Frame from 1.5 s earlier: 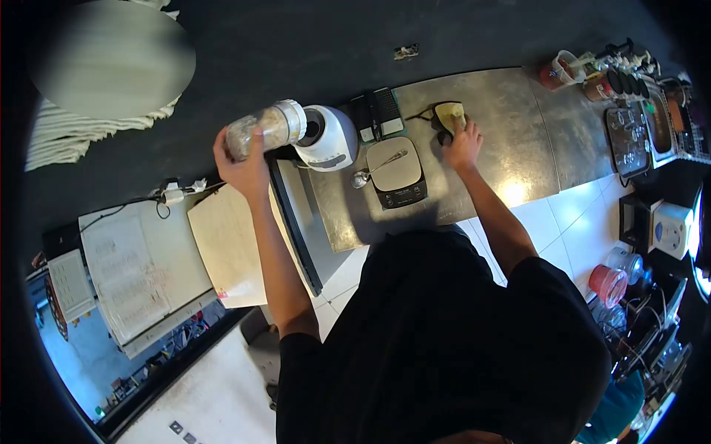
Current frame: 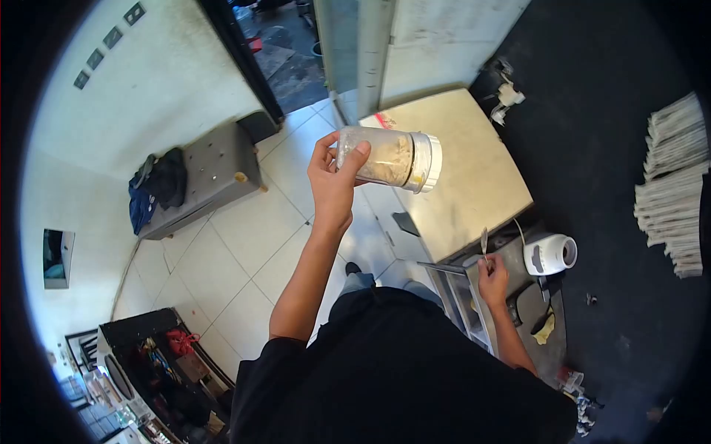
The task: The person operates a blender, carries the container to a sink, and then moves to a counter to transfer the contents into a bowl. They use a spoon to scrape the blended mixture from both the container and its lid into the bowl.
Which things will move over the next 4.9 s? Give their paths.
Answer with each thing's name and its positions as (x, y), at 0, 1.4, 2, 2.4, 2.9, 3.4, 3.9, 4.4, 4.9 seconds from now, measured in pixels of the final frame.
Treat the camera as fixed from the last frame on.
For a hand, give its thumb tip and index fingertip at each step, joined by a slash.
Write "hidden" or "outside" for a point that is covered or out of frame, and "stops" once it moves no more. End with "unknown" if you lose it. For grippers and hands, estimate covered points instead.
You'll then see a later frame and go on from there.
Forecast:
clear plastic blender jar: (375, 155) outside outside outside outside outside outside stops
white blender blade lid: (425, 163) outside outside outside outside outside outside stops
metal spoon: (485, 249) outside outside outside outside outside outside stops
left hand: (364, 143)/(347, 134) outside outside outside outside outside outside outside outside
right hand: (482, 260)/(484, 262) outside outside outside outside outside outside stops

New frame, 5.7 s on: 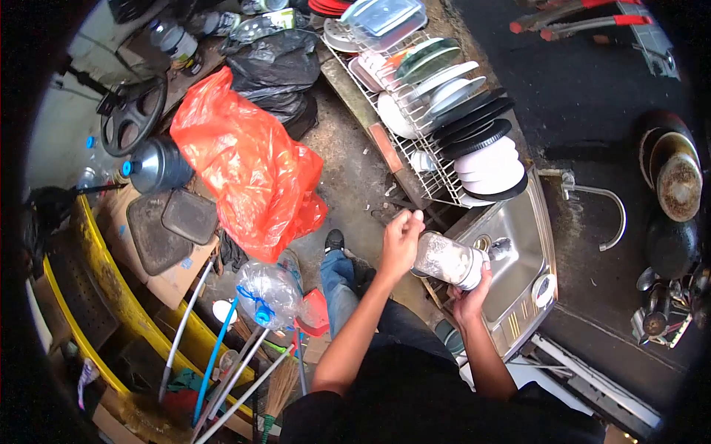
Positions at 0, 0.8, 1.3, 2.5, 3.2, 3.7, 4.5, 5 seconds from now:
clear plastic blender jar: (442, 259) (381, 288) (402, 386) outside outside outside outside outside
white blender blade lid: (475, 270) (413, 284) (426, 369) outside outside outside outside outside
metal spoon: (497, 251) (429, 246) (425, 333) outside outside outside outside outside
left hand: (419, 213)/(421, 228) (367, 286)/(355, 275) (412, 404)/(381, 394) outside outside outside outside outside
right hand: (490, 265)/(470, 262) (430, 266)/(414, 264) (427, 356)/(417, 347) outside outside outside outside outside

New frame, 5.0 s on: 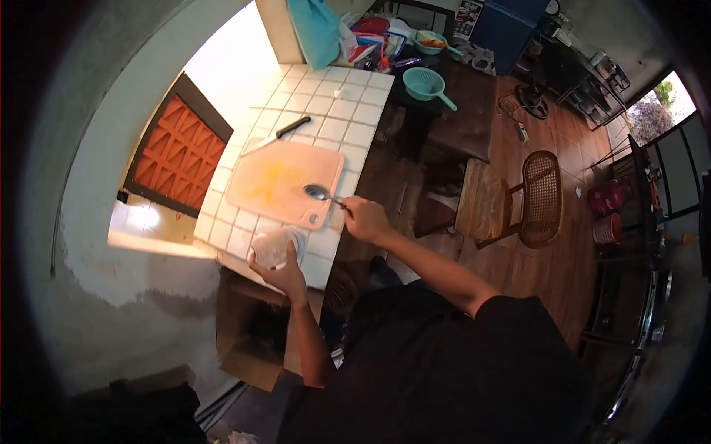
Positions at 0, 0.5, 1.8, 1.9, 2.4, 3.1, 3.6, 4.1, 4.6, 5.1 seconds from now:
clear plastic blender jar: (272, 249) (281, 230) hidden hidden hidden hidden hidden hidden hidden hidden
metal spoon: (327, 196) (312, 180) hidden hidden hidden hidden hidden hidden hidden hidden
left hand: (288, 241)/(256, 246) (292, 231)/(252, 242) (596, 238)/(589, 242) (603, 221)/(596, 226) (624, 165)/(621, 168) (613, 115)/(614, 119) (605, 80)/(603, 80) (595, 76)/(594, 78) stops
right hand: (345, 211)/(342, 204) (323, 196)/(323, 186) (615, 254)/(607, 257) (618, 249)/(613, 255) (635, 197)/(633, 202) (625, 115)/(624, 119) (599, 83)/(597, 85) (559, 60)/(557, 57) (537, 50)/(535, 49) (543, 49)/(541, 49)

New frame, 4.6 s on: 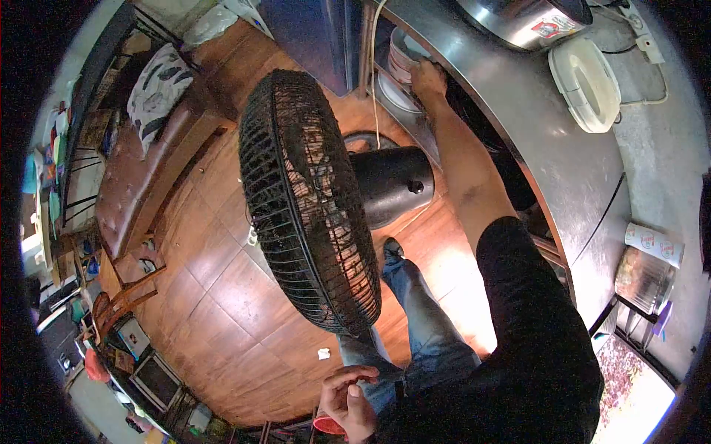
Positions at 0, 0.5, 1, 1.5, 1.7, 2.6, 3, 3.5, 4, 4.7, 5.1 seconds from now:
white ceramic bowl: (412, 47) (398, 52) (478, 131) outside outside (120, 417) (93, 393) (73, 358) (56, 324) hidden (37, 229)
left hand: (354, 389)/(353, 375) (355, 412)/(347, 392) (344, 433)/(352, 422) outside outside/(167, 440) (136, 421)/(136, 410) (101, 393)/(104, 387) (79, 360)/(80, 355) (59, 325)/(58, 314) unknown
right hand: (408, 67)/(419, 59) (398, 68)/(406, 67) (478, 156)/(474, 153) outside outside (126, 411)/(121, 404) (101, 393)/(91, 381) (76, 353)/(74, 345) (64, 321)/(63, 313) unknown

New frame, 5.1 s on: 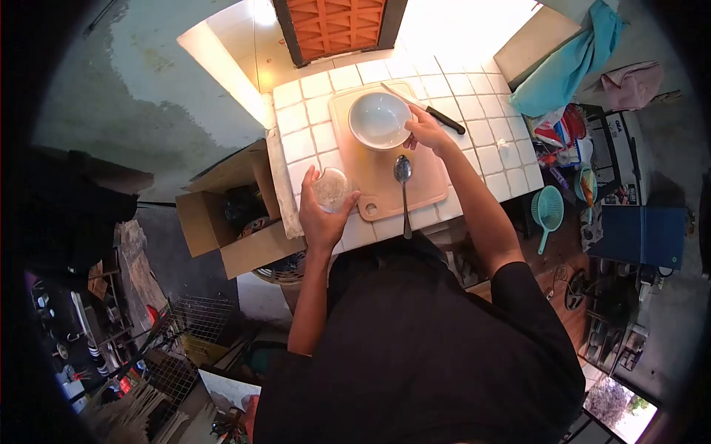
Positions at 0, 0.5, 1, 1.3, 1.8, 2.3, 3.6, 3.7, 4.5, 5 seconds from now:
clear plastic blender jar: (330, 188) (308, 191) (347, 132) (353, 115) (355, 103) (345, 102) (296, 145) (298, 146) (327, 155) (323, 170)
white blender blade lid: (350, 203) (346, 181) (392, 141) (396, 125) (405, 115) (402, 113) (398, 104) (403, 106) (416, 113) (438, 141)
left hand: (357, 195)/(313, 169) (309, 190)/(283, 185) (332, 116)/(330, 110) (335, 93)/(341, 102) (332, 81)/(338, 86) (328, 86)/(325, 88) (268, 142)/(292, 124) (269, 143)/(293, 125) (302, 187)/(315, 162) (343, 187)/(314, 170)
right hand: (407, 124)/(403, 109) (394, 150)/(384, 139) (398, 127)/(392, 118) (394, 128)/(408, 100) (407, 112)/(411, 89) (404, 109)/(408, 87) (402, 93)/(396, 81) (418, 86)/(400, 79) (439, 95)/(399, 96) (473, 85)/(402, 102)

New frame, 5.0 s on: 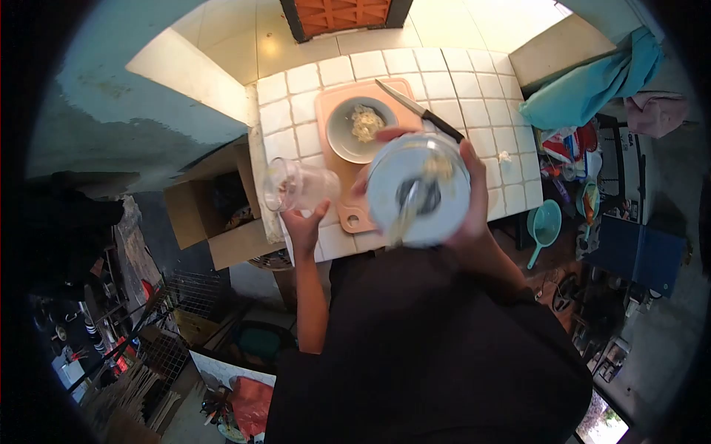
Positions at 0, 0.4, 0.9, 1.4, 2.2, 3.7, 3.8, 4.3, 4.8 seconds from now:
white blender blade lid: (419, 190) (522, 259) (450, 149) (402, 162) (345, 197) (349, 151) (347, 148) (354, 146) (347, 143)
metal spoon: (390, 198) (390, 198) (390, 198) (391, 197) (391, 195) (381, 127) (381, 130) (387, 123) (393, 113)
left hand: (323, 200)/(295, 176) (324, 189)/(286, 179) (339, 223)/(309, 215) (437, 192)/(370, 166) (379, 205)/(321, 201) (375, 168)/(322, 140) (373, 165)/(321, 137) (375, 166)/(331, 136) (373, 158)/(325, 142)
right hand: (473, 129)/(381, 137) (606, 213)/(471, 222) (485, 133)/(428, 128) (435, 144)/(390, 151) (395, 206)/(402, 202) (428, 132)/(426, 130) (423, 132)/(421, 131) (423, 128)/(421, 129) (427, 124)/(426, 129)

